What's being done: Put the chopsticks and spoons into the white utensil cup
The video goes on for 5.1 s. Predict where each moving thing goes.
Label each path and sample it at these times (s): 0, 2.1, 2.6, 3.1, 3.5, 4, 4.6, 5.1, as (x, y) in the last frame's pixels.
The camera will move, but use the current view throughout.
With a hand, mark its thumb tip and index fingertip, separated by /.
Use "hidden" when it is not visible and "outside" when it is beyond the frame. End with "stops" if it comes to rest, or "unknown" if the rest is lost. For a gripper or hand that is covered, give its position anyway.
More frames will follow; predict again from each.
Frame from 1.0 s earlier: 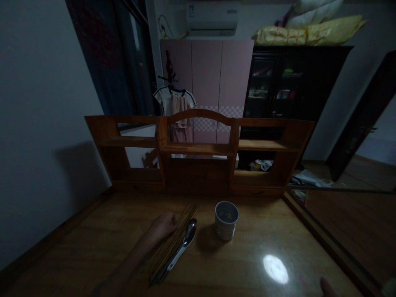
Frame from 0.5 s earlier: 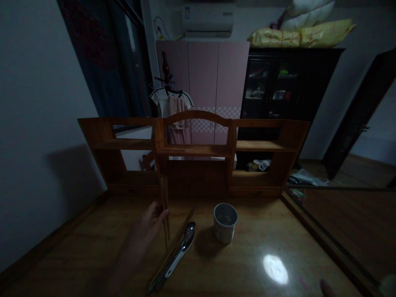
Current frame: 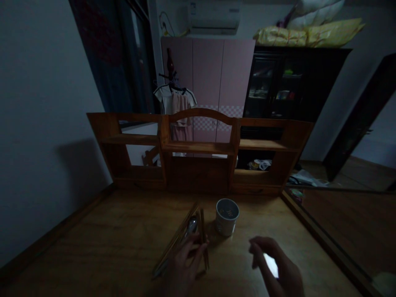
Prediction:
bunch of wooden chopsticks: (204, 239) (221, 244) (223, 245) (226, 240) (226, 241) (217, 242) (219, 240) (219, 239)
wooden chopsticks: hidden (181, 226) (179, 230) (172, 234) (155, 218) (195, 229) hidden hidden

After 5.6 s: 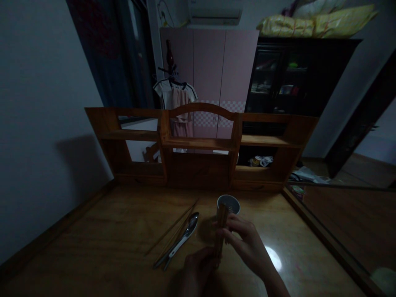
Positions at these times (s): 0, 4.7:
bunch of wooden chopsticks: (221, 235) (223, 247)
left hand: (218, 260)/(222, 253) (226, 269)/(231, 268)
right hand: (222, 229)/(224, 241) (223, 251)/(224, 257)

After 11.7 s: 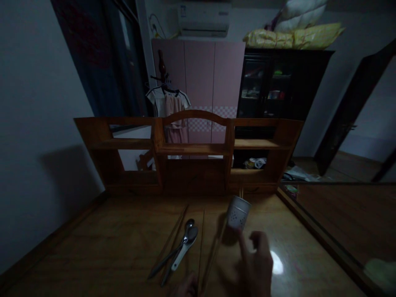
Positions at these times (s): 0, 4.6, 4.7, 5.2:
right hand: (238, 229)/(247, 229) (243, 195)/(240, 189) (240, 199)/(237, 193) (215, 250)/(217, 254)

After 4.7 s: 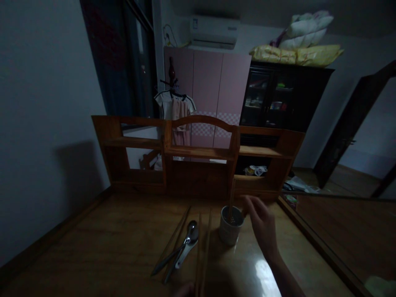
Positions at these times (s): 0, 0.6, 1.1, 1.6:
right hand: (246, 201)/(242, 195) (223, 244)/(225, 249) (220, 253)/(225, 259) (214, 249)/(214, 252)

